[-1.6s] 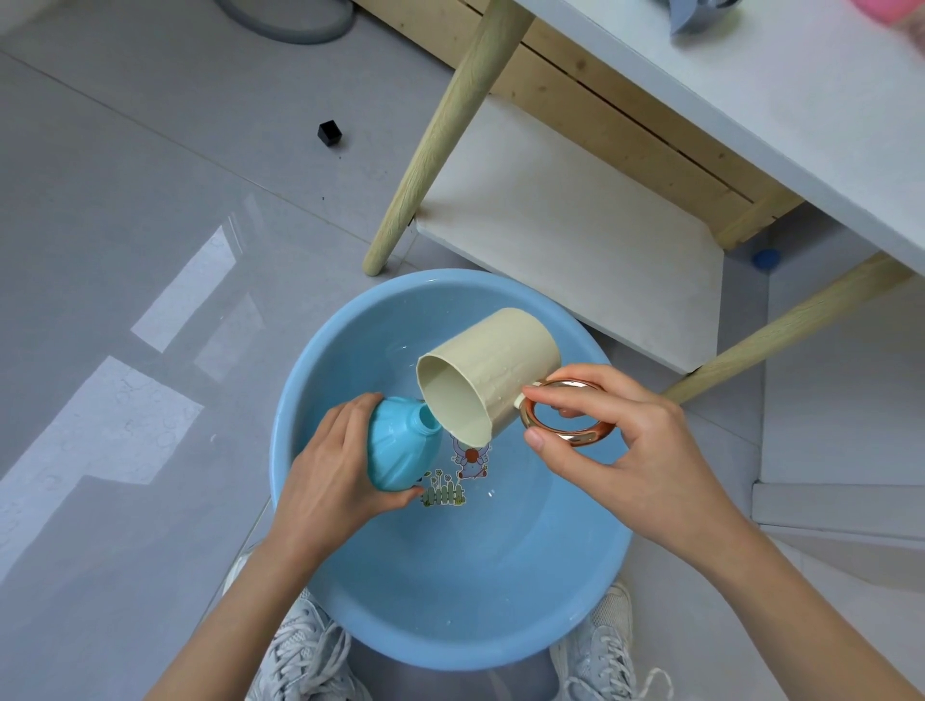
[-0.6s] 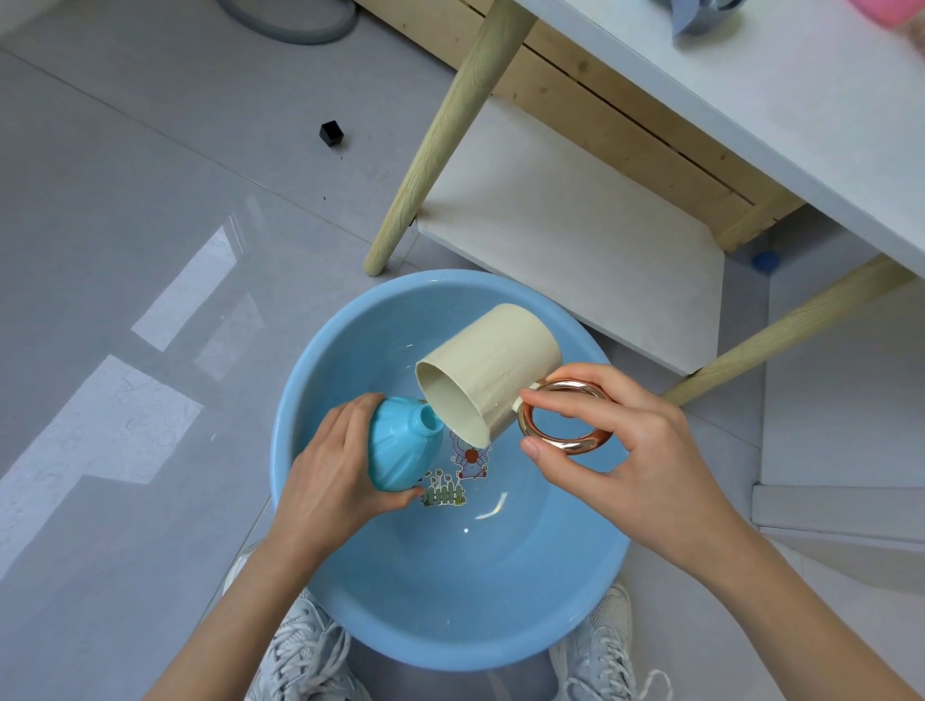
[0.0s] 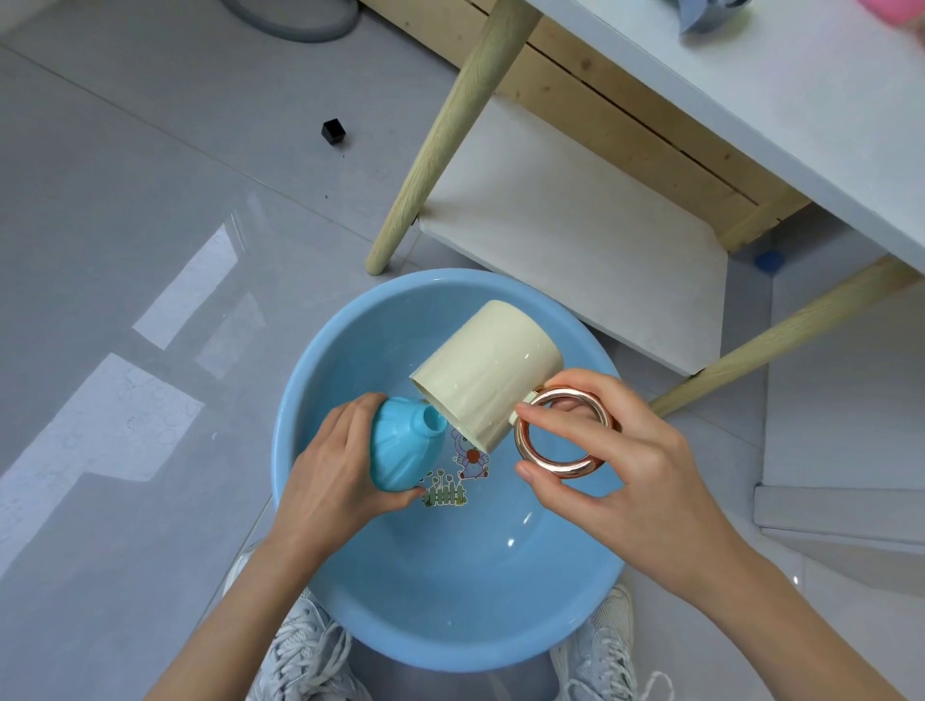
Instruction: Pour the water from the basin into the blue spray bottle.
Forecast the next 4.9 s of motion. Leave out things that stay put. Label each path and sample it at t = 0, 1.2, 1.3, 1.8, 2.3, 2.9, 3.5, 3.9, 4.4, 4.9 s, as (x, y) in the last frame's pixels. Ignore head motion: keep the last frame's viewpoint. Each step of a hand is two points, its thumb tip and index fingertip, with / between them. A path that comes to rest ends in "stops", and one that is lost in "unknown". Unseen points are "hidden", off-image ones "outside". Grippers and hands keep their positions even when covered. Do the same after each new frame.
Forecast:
cream mug with copper ring handle: (488, 373) (529, 404) (540, 429) (482, 500) (539, 383) (488, 377) stops
right hand: (524, 458)/(519, 408) (559, 479)/(553, 440) (553, 502)/(554, 468) (509, 504)/(510, 500) (643, 407)/(593, 402) (554, 394)/(547, 381) (543, 415)/(538, 386) (539, 424)/(533, 381) (534, 428)/(531, 384) (537, 430)/(531, 388)

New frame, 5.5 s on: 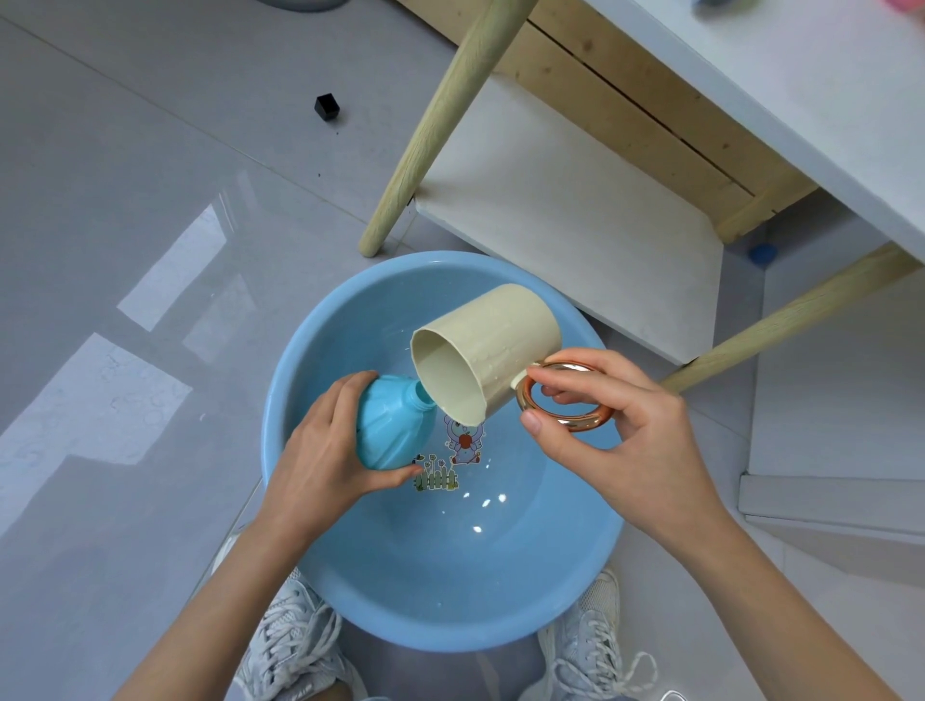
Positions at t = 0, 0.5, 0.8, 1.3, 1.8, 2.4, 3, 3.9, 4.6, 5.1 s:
cream mug with copper ring handle: (487, 351) (486, 349) (485, 349) (484, 349) (481, 348) (491, 333) (484, 361) (474, 446) (467, 358) (470, 358)
right hand: (529, 412)/(526, 368) (528, 413)/(524, 369) (526, 414)/(524, 369) (523, 418)/(521, 372) (517, 425)/(519, 377) (518, 422)/(528, 370) (525, 432)/(512, 392) (531, 456)/(521, 459) (554, 371)/(528, 359) (530, 395)/(528, 369)

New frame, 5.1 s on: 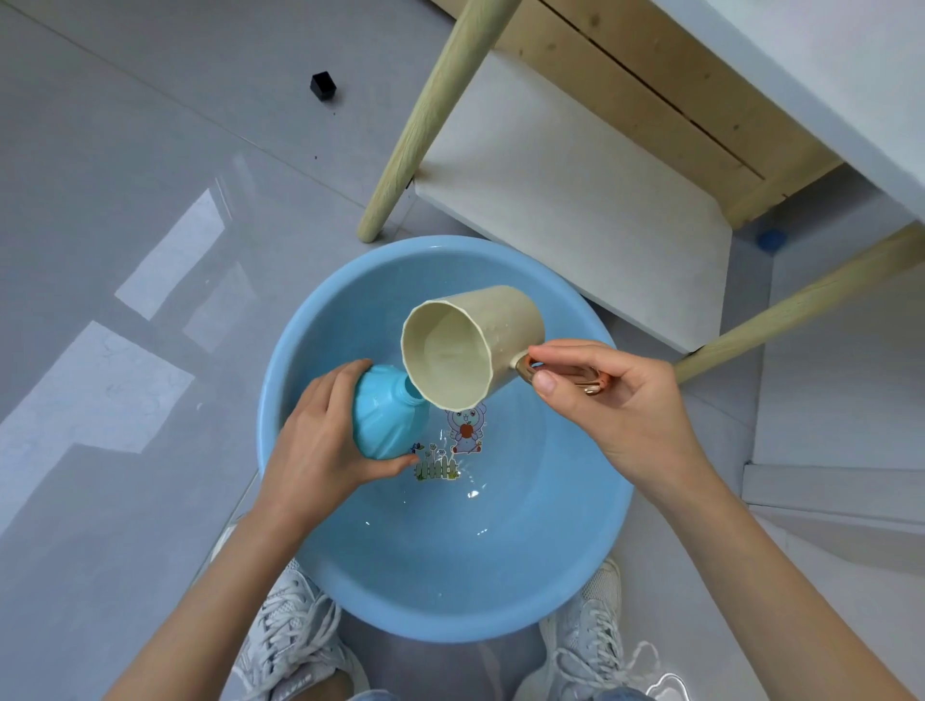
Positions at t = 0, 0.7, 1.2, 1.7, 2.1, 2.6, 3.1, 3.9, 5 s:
cream mug with copper ring handle: (471, 345) (476, 339) (474, 337) (475, 335) (474, 333) (474, 333) (473, 333) (471, 335) (489, 354)
right hand: (534, 384)/(532, 357) (522, 393)/(520, 350) (521, 396)/(517, 352) (517, 400)/(518, 352) (517, 399)/(518, 351) (516, 400)/(517, 352) (514, 404)/(516, 354) (504, 417)/(516, 364) (532, 427)/(516, 388)

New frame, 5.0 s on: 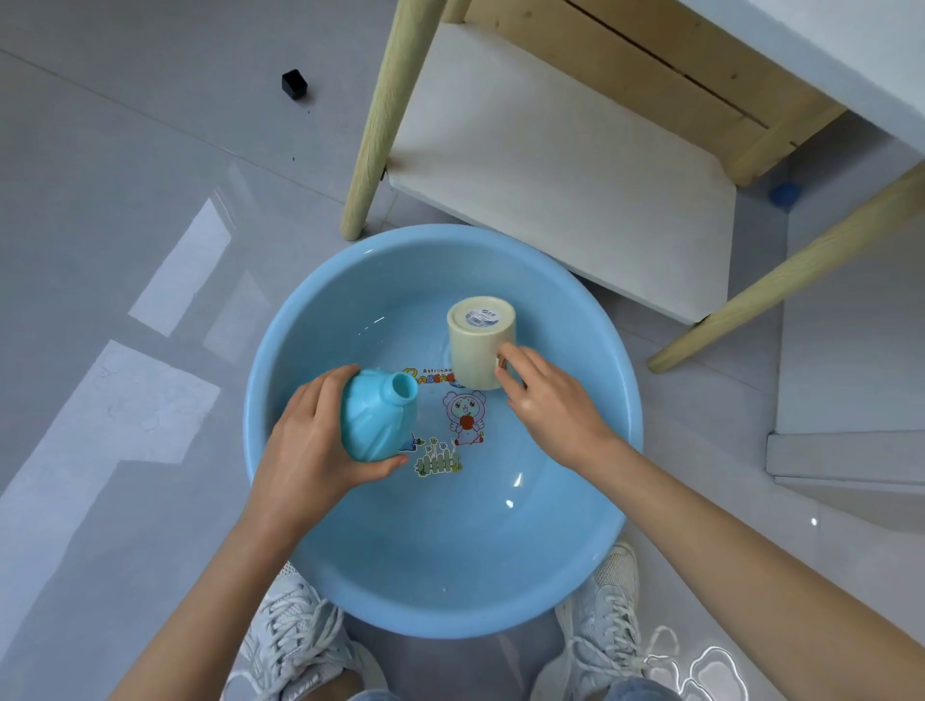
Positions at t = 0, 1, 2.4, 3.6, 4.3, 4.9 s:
cream mug with copper ring handle: (481, 343) (445, 488) (446, 351) (438, 345) stops
right hand: (532, 414)/(511, 375) (482, 482)/(484, 490) (513, 379)/(509, 357) (485, 398)/(493, 350) (484, 403)/(492, 355) (479, 411)/(488, 359)

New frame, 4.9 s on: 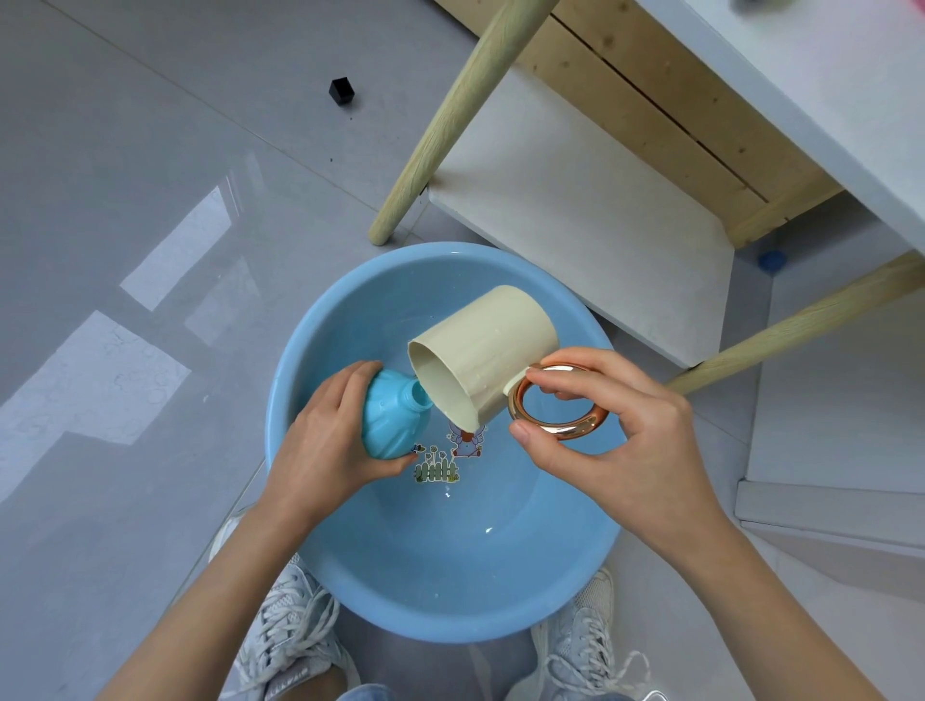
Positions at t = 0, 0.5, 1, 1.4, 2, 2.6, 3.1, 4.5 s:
cream mug with copper ring handle: (484, 354) (482, 354) (480, 353) (477, 354) (498, 338) (489, 350) (503, 459) (488, 365)
right hand: (520, 421)/(527, 375) (514, 426)/(525, 378) (510, 426)/(523, 378) (502, 436)/(520, 382) (517, 421)/(535, 376) (517, 431)/(510, 389) (500, 506)/(512, 480) (551, 396)/(539, 377)

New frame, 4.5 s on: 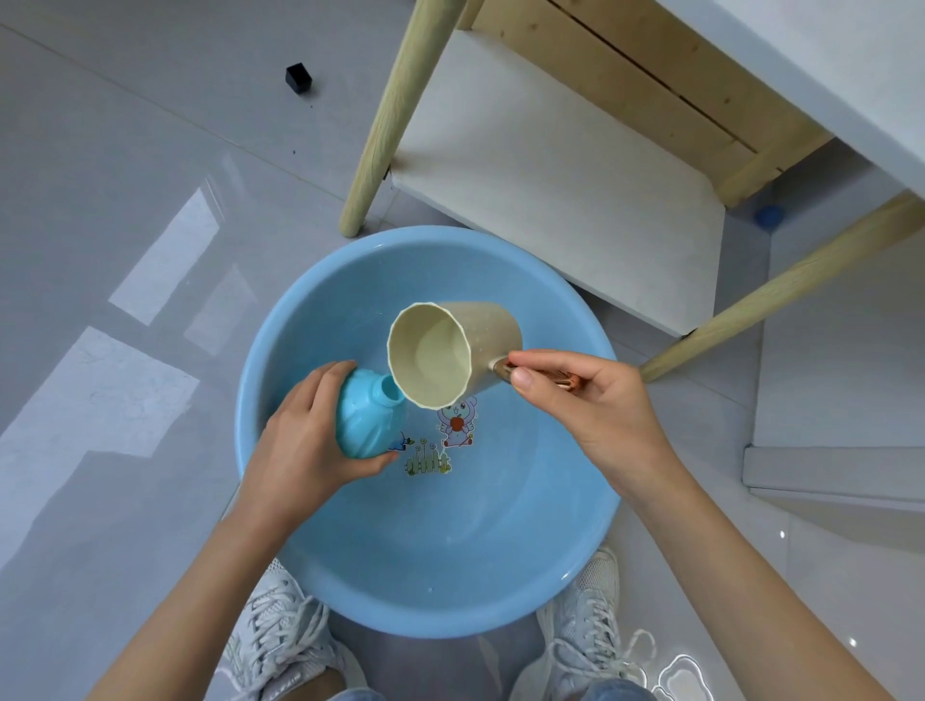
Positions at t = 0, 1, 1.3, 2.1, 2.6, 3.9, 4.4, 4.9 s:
cream mug with copper ring handle: (452, 353) (453, 343) (451, 343) (450, 343) (449, 342) (441, 352) (477, 336) (468, 333)
right hand: (519, 380)/(509, 361) (495, 400)/(495, 357) (491, 404)/(494, 360) (488, 410)/(492, 365) (481, 415)/(491, 366) (471, 431)/(484, 381) (494, 405)/(503, 363) (525, 424)/(506, 382)

